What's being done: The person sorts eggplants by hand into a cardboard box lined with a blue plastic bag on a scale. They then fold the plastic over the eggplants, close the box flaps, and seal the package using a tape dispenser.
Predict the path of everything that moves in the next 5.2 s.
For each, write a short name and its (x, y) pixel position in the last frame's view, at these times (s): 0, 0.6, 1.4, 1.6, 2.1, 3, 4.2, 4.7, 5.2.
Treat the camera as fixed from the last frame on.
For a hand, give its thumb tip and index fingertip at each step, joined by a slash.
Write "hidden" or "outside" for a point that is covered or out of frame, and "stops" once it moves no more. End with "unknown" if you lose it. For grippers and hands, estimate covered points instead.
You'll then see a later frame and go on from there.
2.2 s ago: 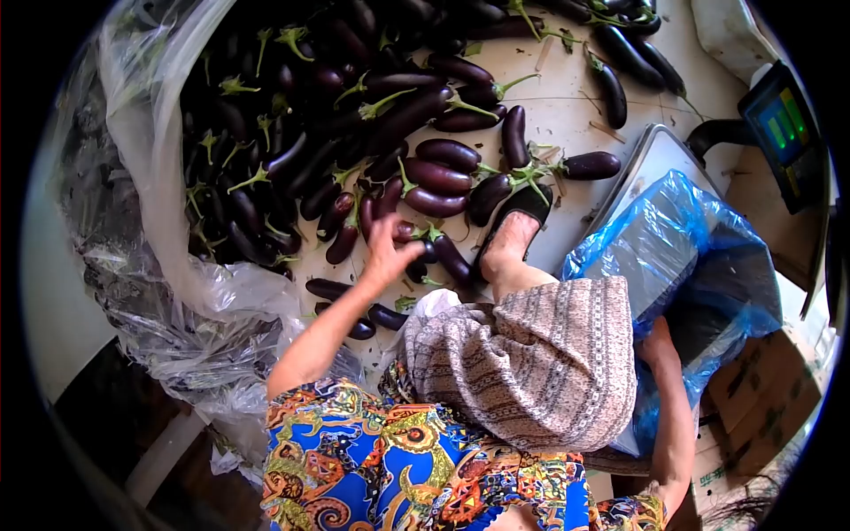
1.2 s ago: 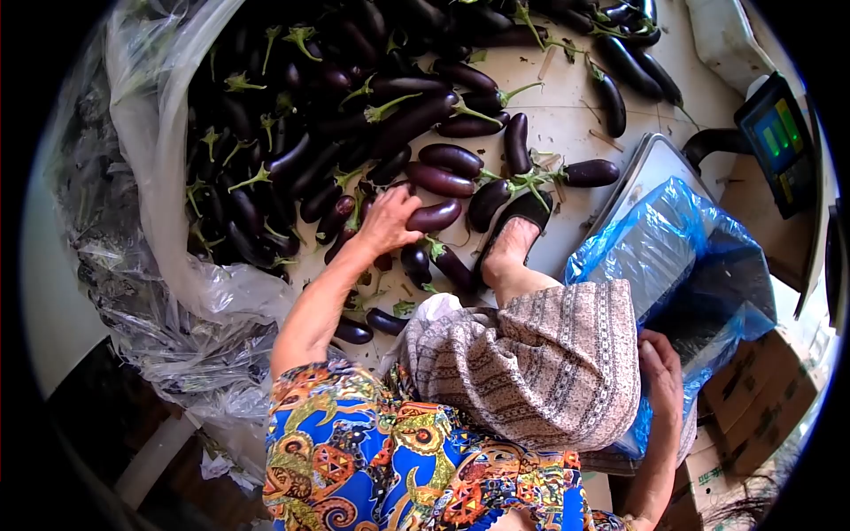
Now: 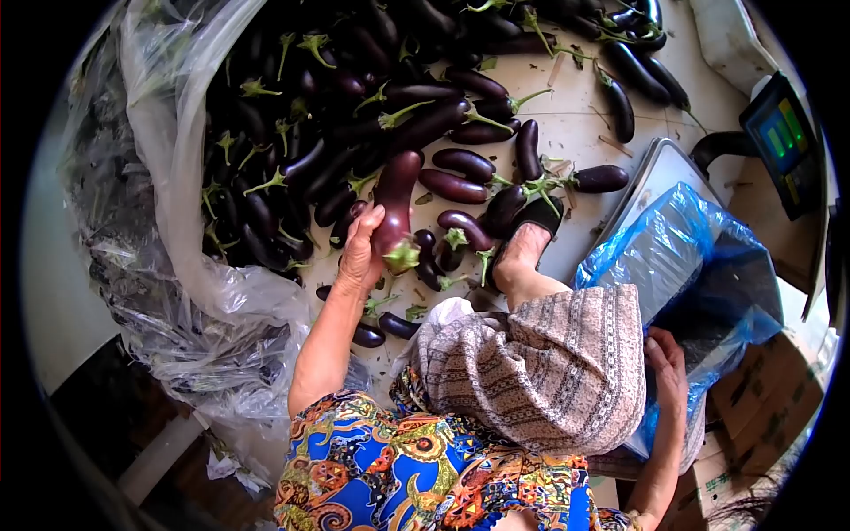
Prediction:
curved purple eggplant: (394, 206) (441, 244) hidden hidden hidden hidden hidden hidden hidden
plump reddish-purple eggplant: (453, 187) (453, 187) (453, 187) (453, 187) (460, 187) (443, 245) hidden hidden hidden
purple eggplant with green stem: (464, 226) (464, 226) (464, 226) (464, 226) (464, 226) (464, 226) (464, 226) (474, 231) (459, 181)
left hand: (381, 208)/(398, 199) (429, 229)/(479, 235) unknown
right hand: (650, 340)/(644, 333) (632, 355)/(632, 347) (621, 356)/(628, 345) (635, 361)/(642, 348) (622, 355)/(627, 341) stops

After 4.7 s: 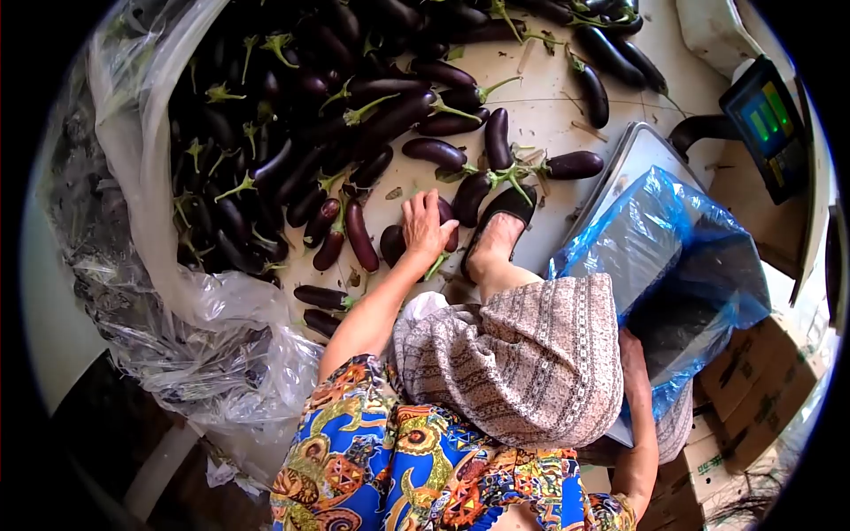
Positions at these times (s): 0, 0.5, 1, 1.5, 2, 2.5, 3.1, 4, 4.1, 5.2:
purple eggplant with green stem: (446, 223) (429, 175) stops
slender reddish eggplant: (360, 235) (355, 226) (379, 250) (400, 245) hidden hidden hidden hidden hidden hidden
curved dark eggplant: (393, 246) (393, 246) (393, 246) (393, 246) (393, 246) (393, 246) (393, 246) (383, 223) (391, 226) (391, 226)
brown-tipped eggplant: (321, 222) (321, 222) (321, 222) (321, 222) (321, 222) (321, 222) (359, 200) (345, 199) stops
small reddish eggplant: (329, 250) (329, 250) (329, 250) (329, 250) (329, 250) (329, 250) (329, 250) (360, 261) stops
slim dark eggplant: (377, 323) (377, 323) (377, 323) (377, 323) (377, 323) (377, 323) (377, 323) (377, 323) (377, 323) (335, 291)
left hand: (453, 223)/(436, 191) (369, 243)/(345, 242) (362, 271)/(386, 266) (369, 250)/(396, 259) unknown
right hand: (607, 344)/(611, 337) (606, 342)/(607, 333) (603, 342)/(603, 333) (601, 342)/(603, 332) (606, 346)/(613, 330) (610, 339)/(613, 331) (627, 371)/(626, 350) (640, 395)/(649, 371) (641, 391)/(648, 367) (624, 371)/(631, 346)

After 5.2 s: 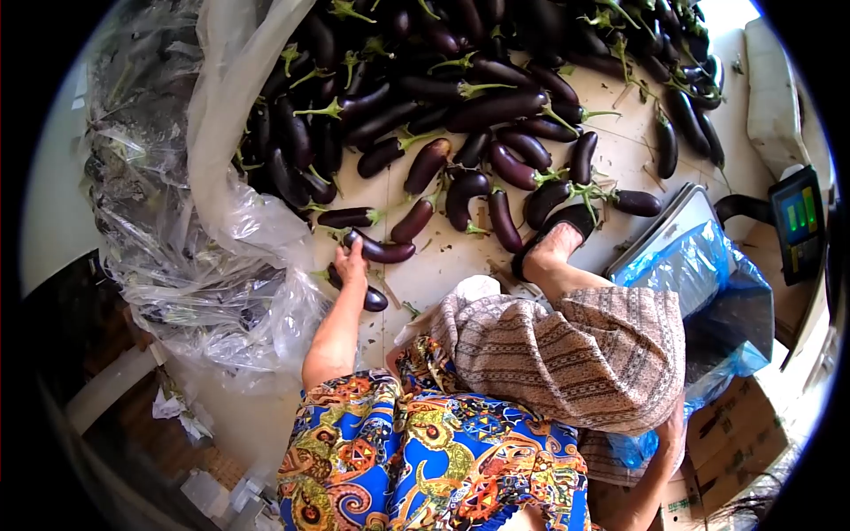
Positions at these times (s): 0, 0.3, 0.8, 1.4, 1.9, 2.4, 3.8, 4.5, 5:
large long dark eggplant: (497, 110) (497, 110) (497, 110) (497, 110) (510, 119) (486, 169) (385, 223) (352, 302) (373, 275)
slim dark eggplant: (380, 250) (371, 270) (371, 270) (371, 270) (371, 270) (371, 270) (371, 270) (371, 270) hidden
thick black eggplant: (361, 291) (357, 287) (340, 304) hidden hidden (371, 312) (371, 312) hidden hidden
left hand: (359, 239)/(349, 241) (350, 280)/(335, 288) (347, 299)/(318, 309) (494, 160)/(486, 133) (522, 107)/(513, 100) (469, 131)/(508, 151) (388, 225)/(377, 206) (354, 290)/(317, 295) (391, 227)/(382, 209)
right hand: (650, 388)/(657, 368) (645, 384)/(653, 364) (640, 402)/(652, 381) (630, 379)/(636, 365) (638, 367)/(642, 355) (635, 367)/(639, 358) (628, 369)/(631, 353) (630, 362)/(632, 354) (636, 370)/(639, 362)

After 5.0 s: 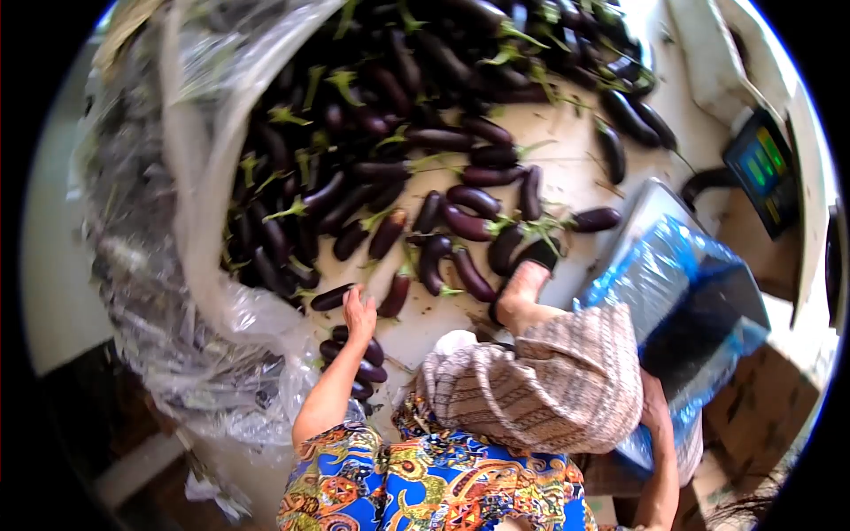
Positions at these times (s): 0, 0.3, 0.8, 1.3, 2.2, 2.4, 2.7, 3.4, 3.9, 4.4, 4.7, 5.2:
short plump dark eggplant: (596, 219) (596, 219) (597, 169) (757, 318) hidden hidden hidden hidden hidden hidden hidden hidden
glossy black eggplant: (612, 153) (612, 153) (612, 153) (612, 153) (612, 153) (616, 164) (600, 149) (686, 346) hidden hidden hidden hidden
smooth dark purple eggplant: (491, 175) (491, 175) (491, 175) (491, 175) (491, 175) (491, 175) (491, 175) (491, 175) (499, 177) (604, 176) (746, 322) hidden
left hand: (371, 301)/(361, 285) (532, 215)/(533, 196) (606, 188)/(594, 181) (712, 352)/(754, 267) (584, 170)/(593, 149) (615, 163)/(639, 148) (607, 159)/(606, 141) (617, 250)/(625, 237) (491, 189)/(495, 168) (612, 170)/(610, 159) (741, 302)/(736, 295) (480, 173)/(478, 160)
right hand: (624, 384)/(627, 375) (643, 396)/(647, 379) (691, 382)/(693, 365) (761, 329)/(753, 295) (637, 296)/(646, 288) (634, 303)/(646, 287) (647, 333)/(652, 317) (704, 325)/(693, 317) (655, 284)/(659, 290) (704, 314)/(699, 298) (729, 340)/(753, 308) (662, 308)/(680, 301)

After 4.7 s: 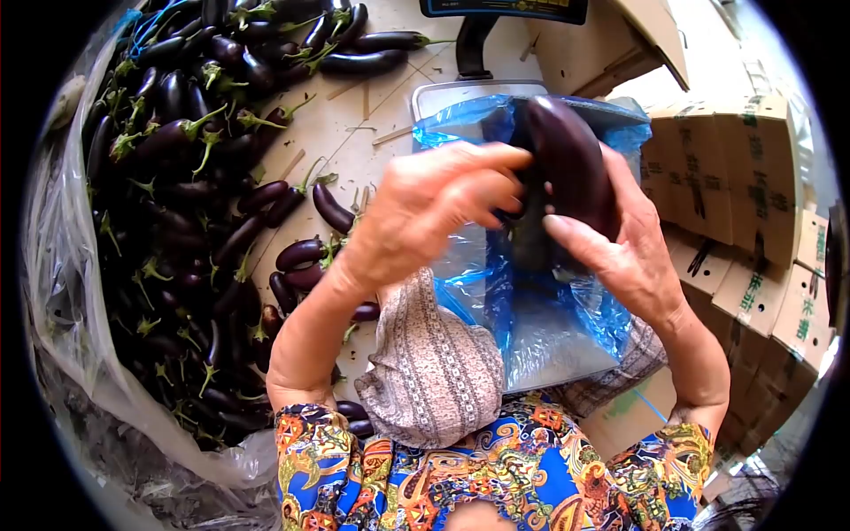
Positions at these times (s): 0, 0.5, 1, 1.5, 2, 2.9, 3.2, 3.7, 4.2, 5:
long-stemmed dark eggplant: (284, 206) (284, 206) (299, 201) (501, 230) hidden hidden hidden hidden hidden hidden
small dark purple eggplant: (263, 196) (263, 196) (263, 196) (263, 196) (268, 198) (547, 252) (558, 271) (508, 265) stops
blue plastic liner bag: (538, 252) (538, 252) (538, 252) (538, 252) (538, 252) (538, 252) (538, 252) (538, 252) (548, 235) (534, 235)
left hand: (495, 181)/(515, 157) (278, 238)/(270, 229) (301, 216)/(284, 205) (420, 224)/(422, 175) (265, 205)/(267, 186) (543, 327)/(591, 320) (506, 236)/(535, 214) (423, 205)/(430, 189) (409, 198)/(415, 185) (513, 298)/(545, 270)
right hand: (549, 222)/(572, 138) (530, 187)/(544, 164) (539, 190)/(546, 168) (510, 228)/(516, 166) (475, 264)/(482, 244) (579, 242)/(549, 232) (548, 269)/(548, 251) (530, 276)/(539, 251) (673, 200)/(668, 207) (660, 218)/(662, 213)

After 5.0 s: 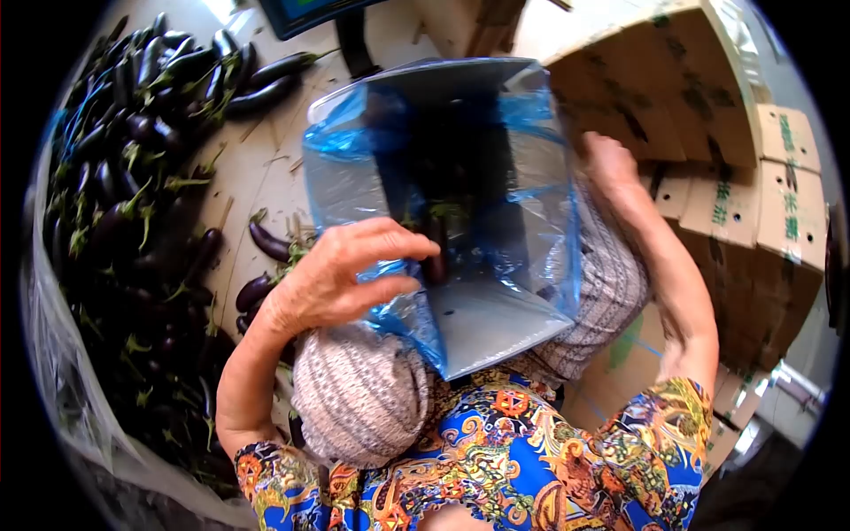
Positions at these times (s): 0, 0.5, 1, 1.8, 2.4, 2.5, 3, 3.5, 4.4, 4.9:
purple eggplant with green stem: (263, 312) (263, 312) (263, 312) (263, 312) (263, 312) (263, 312) (267, 306) (270, 301) (239, 304) (248, 318)
slightly bent purple eggplant: (268, 240) (270, 242) (381, 199) hidden hidden hidden hidden hidden hidden hidden
oval dark purple eggplant: (255, 292) (255, 292) (255, 292) (251, 291) (227, 280) (206, 281) (469, 202) hidden hidden hidden
left hand: (406, 286)/(430, 248) (273, 237)/(258, 246) (373, 289)/(417, 273) (242, 292)/(239, 282) (233, 295)/(219, 287) (212, 299)/(190, 283) (258, 221)/(240, 181) (281, 310)/(262, 287) (214, 305)/(232, 265) (225, 309)/(247, 273)
right hand: (591, 153)/(592, 148) (505, 272)/(499, 253) (425, 131)/(382, 172) (458, 227)/(462, 195) (460, 228)/(454, 206) (436, 216)/(433, 194) (456, 217)/(454, 197) (398, 218)/(414, 166) (415, 193)/(424, 167) (423, 186)/(432, 158)

